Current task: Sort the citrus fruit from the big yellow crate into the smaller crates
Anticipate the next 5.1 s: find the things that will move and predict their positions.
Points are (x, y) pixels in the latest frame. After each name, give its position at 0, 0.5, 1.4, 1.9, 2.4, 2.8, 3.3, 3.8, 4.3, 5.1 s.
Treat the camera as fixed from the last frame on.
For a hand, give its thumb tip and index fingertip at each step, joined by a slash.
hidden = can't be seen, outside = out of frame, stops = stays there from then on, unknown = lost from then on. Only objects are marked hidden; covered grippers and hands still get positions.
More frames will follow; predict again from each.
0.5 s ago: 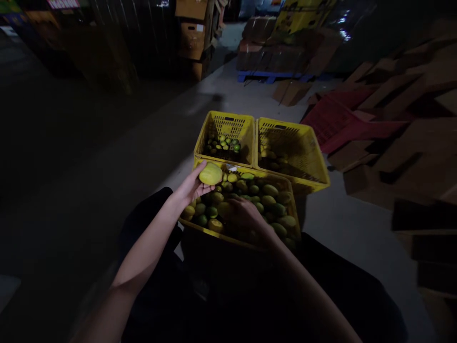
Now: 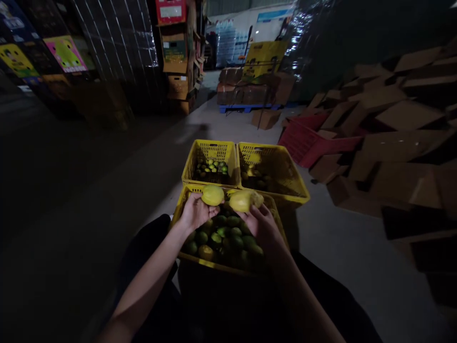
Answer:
large yellow-green citrus fruit: (212, 195) (222, 194) (222, 197) (221, 198) (217, 212) (218, 208) (212, 211) (214, 224) (243, 207) (244, 201)
yellow blemished citrus fruit: (242, 201) (246, 202) (243, 205) (243, 205) (239, 215) (241, 213) (243, 211) (217, 201) (220, 204) (220, 199)
left hand: (204, 192)/(218, 193) (213, 184)/(223, 201) (227, 210)/(219, 188) (227, 210)/(218, 189) (211, 195)/(220, 218) (211, 195)/(224, 213) (209, 198)/(219, 195) (220, 201)/(221, 207) (230, 214)/(222, 194) (212, 195)/(215, 195)
right hand: (250, 203)/(241, 194) (239, 208)/(242, 196) stops

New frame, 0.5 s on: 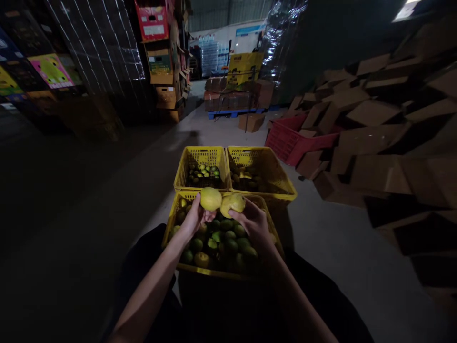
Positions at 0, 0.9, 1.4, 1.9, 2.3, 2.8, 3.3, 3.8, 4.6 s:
large yellow-green citrus fruit: (210, 199) (210, 202) (210, 203) (208, 217) (209, 213) (202, 216) (206, 230) (230, 210) (231, 204)
yellow blemished citrus fruit: (233, 205) (231, 208) (230, 207) (229, 218) (230, 216) (231, 214) (207, 206) (208, 209) (209, 204)
left hand: (201, 190)/(212, 205) (216, 214)/(207, 193) (215, 215)/(206, 194) (201, 201)/(210, 223) (202, 201)/(214, 217) (199, 204)/(208, 200) (210, 206)/(211, 211) (218, 218)/(209, 199) (201, 201)/(204, 200)

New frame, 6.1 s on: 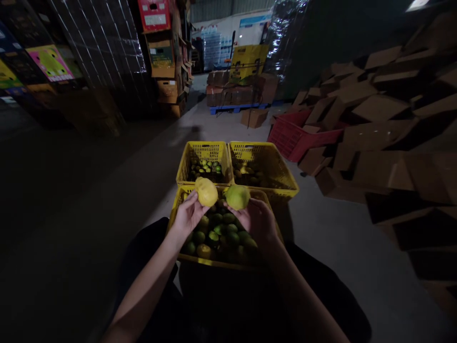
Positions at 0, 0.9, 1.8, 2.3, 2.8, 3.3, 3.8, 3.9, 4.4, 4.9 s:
large yellow-green citrus fruit: (238, 196) (237, 219) (233, 211) (231, 206) (238, 200) (236, 199) (231, 198) (229, 199) (225, 197) (232, 205)
yellow blemished citrus fruit: (206, 192) (202, 214) (205, 209) (205, 202) (203, 193) (213, 196) (209, 194) (207, 196) (203, 196) (210, 207)
left hand: (199, 194)/(201, 183) (203, 197)/(211, 204) (203, 199)/(205, 188) (200, 195)/(203, 188) (206, 193)/(201, 186) (219, 207)/(208, 188) (205, 196)/(205, 191) (207, 197)/(207, 191) (215, 205)/(205, 190) (220, 219)/(215, 200)
right hand: (248, 198)/(242, 195) (241, 199)/(233, 205) (241, 201)/(235, 195) (241, 199)/(236, 195) (239, 199)/(245, 193) (226, 209)/(242, 191) (237, 208)/(237, 192) (236, 208)/(236, 193) (236, 198)/(229, 197) (223, 218)/(229, 195)

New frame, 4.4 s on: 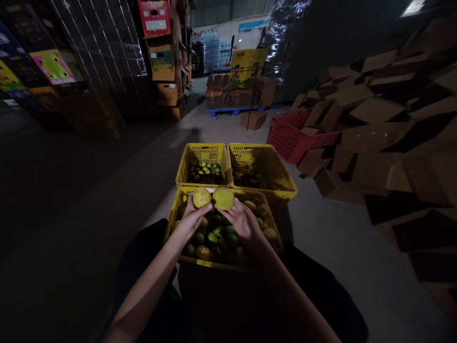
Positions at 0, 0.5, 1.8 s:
large yellow-green citrus fruit: (224, 198) (230, 206) (236, 215)
yellow blemished citrus fruit: (201, 197) (208, 208) (202, 212)
left hand: (213, 205)/(204, 191) (218, 220)/(214, 201) (200, 198)/(204, 193)
right hand: (234, 199)/(228, 198) (221, 219)/(228, 196) (243, 198)/(235, 201)

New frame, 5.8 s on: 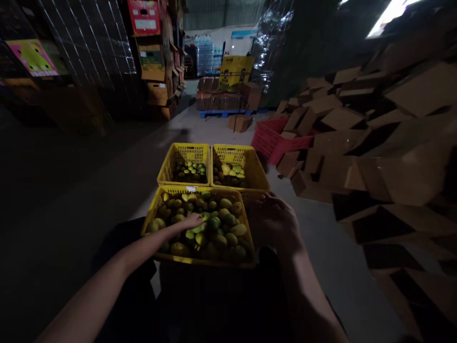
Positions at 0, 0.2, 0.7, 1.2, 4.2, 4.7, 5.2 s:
light green citrus fruit: hidden hidden hidden hidden hidden (177, 198) (186, 196)
right hand: (265, 200)/(266, 194) (249, 197)/(250, 194) (209, 230)/(206, 222) (207, 225)/(207, 221) unknown

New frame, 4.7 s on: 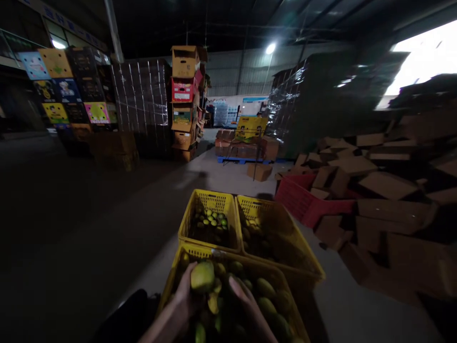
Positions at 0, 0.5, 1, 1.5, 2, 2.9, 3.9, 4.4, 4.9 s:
light green citrus fruit: (202, 276) (216, 278) (232, 280) (219, 270) (216, 273) (229, 275) (200, 276) (205, 265) (212, 264)
dark green citrus fruit: hidden (235, 293) (259, 295) (244, 279) (240, 280) (258, 303) (230, 285) (238, 279) (244, 278)
right hand: (226, 291)/(220, 278) (224, 291)/(228, 282) (244, 289)/(248, 285) (236, 286)/(240, 266) (233, 295)/(240, 268) (261, 313)/(259, 292) (221, 300)/(236, 276) (244, 292)/(246, 272) (253, 282)/(246, 275)

